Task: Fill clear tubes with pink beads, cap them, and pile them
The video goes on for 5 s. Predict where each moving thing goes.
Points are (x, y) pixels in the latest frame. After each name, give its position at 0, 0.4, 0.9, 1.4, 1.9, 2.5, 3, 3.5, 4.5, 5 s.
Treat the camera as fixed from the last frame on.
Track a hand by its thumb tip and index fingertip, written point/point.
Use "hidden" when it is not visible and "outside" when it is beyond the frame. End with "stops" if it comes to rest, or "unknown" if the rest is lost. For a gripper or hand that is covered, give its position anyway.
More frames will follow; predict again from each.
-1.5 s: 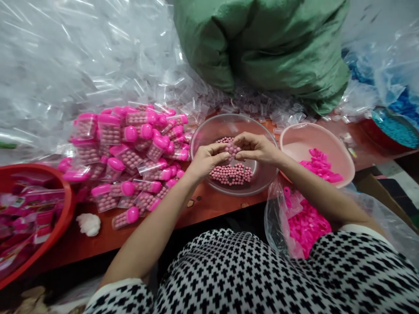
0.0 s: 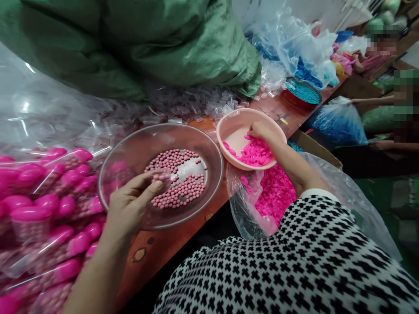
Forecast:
pair of clear bead tubes: (160, 181) (163, 177) (143, 190) (130, 193) (138, 199) (137, 209) (137, 210) (133, 209) hidden hidden
pair of pink caps: (248, 136) (246, 120) (152, 170) (138, 179) (146, 189) (145, 200) (145, 201) (144, 190) hidden hidden
left hand: (162, 177)/(160, 170) (164, 179)/(160, 170) (149, 182)/(150, 173) (145, 187)/(152, 171) (152, 191)/(160, 180) (153, 195)/(164, 185) (151, 198)/(161, 188) (136, 201)/(145, 186) unknown
right hand: (247, 136)/(248, 134) (243, 123)/(243, 123) (157, 176)/(148, 169) (147, 184)/(134, 172) (157, 190)/(155, 192) (162, 198)/(146, 198) (159, 198)/(146, 200) (149, 186)/(149, 177) (184, 111)/(177, 104) (183, 148)/(168, 142)

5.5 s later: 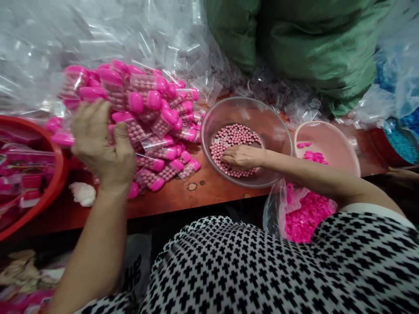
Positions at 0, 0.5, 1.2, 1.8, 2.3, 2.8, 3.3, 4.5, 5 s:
pair of clear bead tubes: (226, 160) (243, 140) (246, 139) (246, 137) (249, 143) (245, 146) (249, 137) hidden hidden
pair of pink caps: hidden hidden hidden hidden (256, 139) (250, 142) (252, 130) hidden hidden
left hand: (127, 124)/(107, 102) (241, 142)/(245, 131) (250, 140)/(242, 131) (255, 138)/(246, 134) (252, 145)/(252, 138) (248, 145)/(255, 141) (244, 132)/(243, 125) unknown
right hand: (229, 165)/(225, 163) (246, 150)/(244, 132) (259, 149)/(258, 144) unknown

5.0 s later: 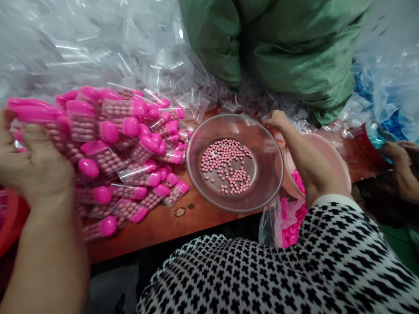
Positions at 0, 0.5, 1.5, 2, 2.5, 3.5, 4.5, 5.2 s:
pair of clear bead tubes: (266, 121) (240, 165) (234, 158) (239, 164) (235, 162) (239, 164) (238, 163) (238, 171)
pair of pink caps: hidden hidden hidden hidden hidden hidden (249, 161) (245, 170)
right hand: (265, 124)/(268, 120) (246, 166)/(242, 161) (240, 170)/(237, 149) (247, 173)/(248, 169) (308, 163)/(304, 162) unknown

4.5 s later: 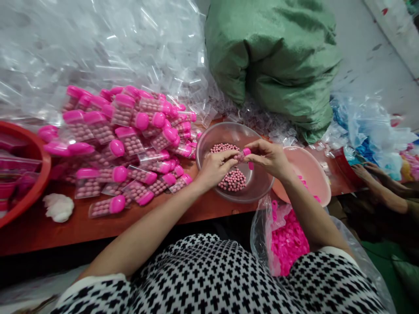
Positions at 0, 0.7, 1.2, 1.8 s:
pair of pink caps: (248, 155) (245, 161) (241, 163) (248, 149)
left hand: (238, 160)/(242, 155) (239, 164)/(244, 162) (237, 165)/(243, 164) (236, 156)/(236, 150)
right hand: (244, 160)/(248, 152) (241, 167)/(248, 166) (239, 168)/(240, 167) (259, 153)/(249, 148)

